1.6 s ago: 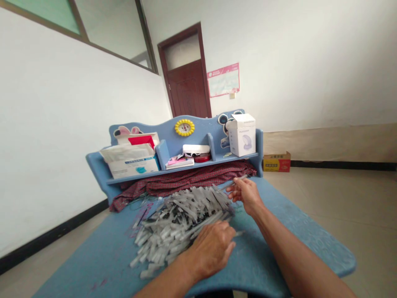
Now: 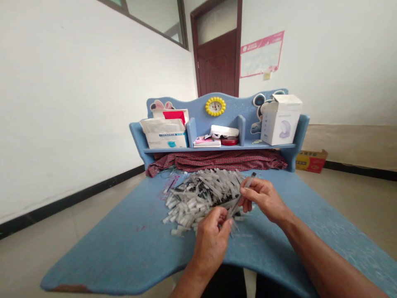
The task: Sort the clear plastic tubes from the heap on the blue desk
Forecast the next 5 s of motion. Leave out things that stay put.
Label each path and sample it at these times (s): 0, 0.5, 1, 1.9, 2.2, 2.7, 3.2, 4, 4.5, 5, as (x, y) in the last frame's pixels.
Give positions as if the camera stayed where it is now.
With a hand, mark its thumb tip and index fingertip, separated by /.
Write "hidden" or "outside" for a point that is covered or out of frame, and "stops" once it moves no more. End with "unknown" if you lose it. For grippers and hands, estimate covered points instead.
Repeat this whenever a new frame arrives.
clear pen tube with black end: (241, 197) (238, 199) (234, 210) (228, 211) (228, 213) (231, 205) (250, 192) (271, 179) hidden hidden
short clear pen cap: (228, 216) (228, 220) hidden hidden hidden hidden hidden (264, 181) hidden hidden
left hand: (230, 219)/(231, 219) (229, 226)/(229, 228) (228, 232)/(230, 238) (228, 231)/(229, 236) (227, 233)/(232, 234) (226, 227)/(232, 216) (227, 225)/(224, 209) (229, 229)/(231, 221) (229, 230)/(231, 223) (229, 230)/(232, 225)
right hand: (239, 190)/(241, 194) (234, 199)/(236, 202) (231, 217)/(236, 224) (227, 219)/(228, 221) (225, 217)/(228, 219) (232, 209)/(240, 214) (252, 194)/(249, 194) (273, 182)/(274, 177) (251, 179)/(254, 179) unknown

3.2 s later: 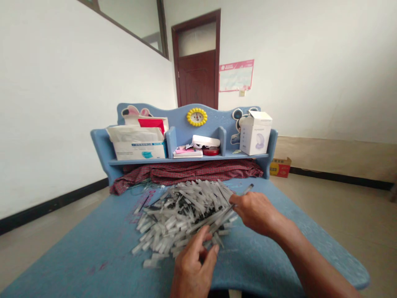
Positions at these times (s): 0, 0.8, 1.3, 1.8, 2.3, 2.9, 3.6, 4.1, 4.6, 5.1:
clear pen tube with black end: (234, 204) (252, 189) hidden hidden hidden (257, 190) stops
clear plastic pen tube: hidden hidden hidden hidden (238, 197) (225, 253) (255, 227) (271, 235) (273, 240) (272, 241)
left hand: (213, 246)/(210, 227) (215, 251)/(217, 240) (215, 251)/(217, 242) (216, 252)/(218, 245) (216, 251)/(219, 245) (211, 249)/(210, 238) (218, 240)/(218, 235) (196, 228)/(201, 226) (178, 211)/(180, 210) (190, 206)/(188, 209)
right hand: (237, 207)/(234, 207) (254, 191)/(254, 187) (234, 190)/(237, 190) unknown

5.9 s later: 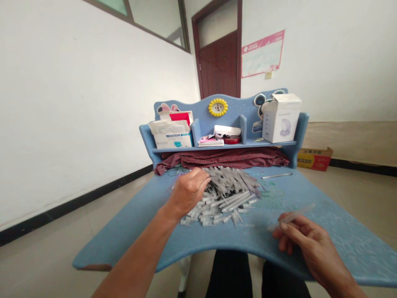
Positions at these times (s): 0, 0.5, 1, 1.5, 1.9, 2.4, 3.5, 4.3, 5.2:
clear plastic pen tube: (292, 217) (302, 210) (293, 208) (277, 220) (301, 220) (312, 223) (310, 224) (302, 216) (305, 217)
thin black ink refill: (194, 184) (209, 184) (242, 197) (258, 218) hidden hidden hidden hidden hidden
small black end plug: hidden hidden hidden hidden hidden hidden hidden (268, 198) (275, 207)
left hand: (210, 179)/(211, 181) (212, 185)/(210, 183) (224, 192)/(222, 191) (246, 218)/(253, 216) (248, 216)/(254, 207) (233, 200)/(235, 201) (251, 182)/(251, 183) (270, 201)/(272, 200) (280, 213)/(281, 211)
right hand: (280, 222)/(277, 222) (291, 210)/(290, 208) (285, 208)/(283, 205) (274, 221)/(271, 218) (296, 223)/(293, 218) (309, 225)/(305, 220) (307, 226)/(303, 222) (298, 218)/(295, 214) (297, 216)/(295, 214)

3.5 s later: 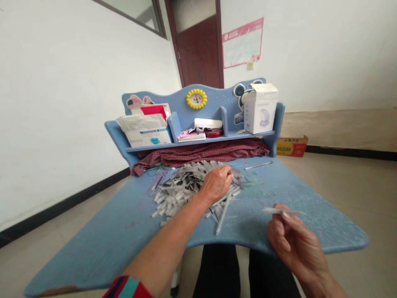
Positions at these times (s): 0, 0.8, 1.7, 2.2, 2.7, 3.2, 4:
clear plastic pen tube: (284, 212) (277, 205) (279, 206) (280, 206) (280, 207) (279, 209) (278, 211)
small black end plug: hidden (247, 192) (253, 200) (253, 201) (252, 202) (250, 204) (249, 207)
left hand: (232, 177)/(232, 178) (249, 195)/(251, 193) (257, 206)/(258, 203) (258, 207)/(260, 202) (252, 202)/(251, 214) (250, 208)/(252, 211) (252, 214)/(253, 212)
right hand: (281, 215)/(278, 211) (273, 208)/(271, 204) (272, 207)/(271, 205) (272, 207)/(270, 209) (271, 206)/(270, 210) (270, 206)/(270, 217) (270, 205)/(269, 221)

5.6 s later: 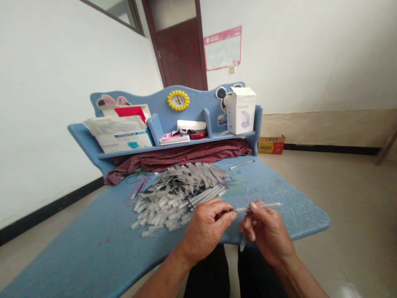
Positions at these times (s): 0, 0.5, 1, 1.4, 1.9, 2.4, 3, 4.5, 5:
clear plastic pen tube: (257, 207) (260, 203) (261, 206) (260, 206) (258, 207) (256, 208) (252, 219) (242, 209) (237, 206)
clear plastic pen tube: (243, 238) (244, 236) (233, 207) (225, 200) stops
small black end plug: (231, 211) (240, 202) (241, 205) (239, 206) (233, 208) (231, 211) (227, 229) hidden hidden
left hand: (234, 214)/(236, 220) (249, 249)/(245, 241) (234, 219)/(231, 220) (214, 201)/(218, 204) (219, 198)/(221, 199) (220, 198)/(222, 199) (229, 197)/(231, 196) (230, 218)/(231, 216) (234, 216)/(236, 220)
right hand: (250, 204)/(252, 220) (257, 200)/(254, 211) (257, 203)/(258, 215) (256, 204)/(258, 216) (252, 206)/(249, 207) (249, 208)/(247, 210) (241, 224)/(239, 227) (257, 204)/(263, 215) (229, 205)/(236, 218)

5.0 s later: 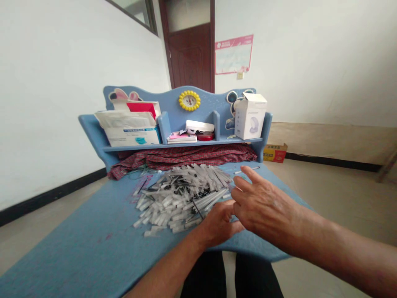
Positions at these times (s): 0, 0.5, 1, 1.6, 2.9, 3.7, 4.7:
clear plastic pen tube: (250, 211) (245, 207) (248, 207) (251, 205) (244, 172) stops
clear plastic pen tube: (236, 208) (236, 208) (236, 208) (236, 208) (236, 208) hidden (249, 210)
small black end plug: hidden (253, 190) (256, 189) (261, 189) hidden hidden hidden
left hand: (243, 221)/(244, 226) (244, 229)/(240, 229) (244, 233)/(238, 231) (244, 230)/(240, 231) (244, 226)/(239, 229) (245, 225)/(240, 231) (197, 218)/(202, 225)
right hand: (241, 210)/(248, 224) (240, 195)/(240, 189) (245, 198)/(244, 207) (248, 196)/(247, 205) (252, 173)/(248, 173) (231, 199)/(238, 204) (241, 196)/(245, 199)

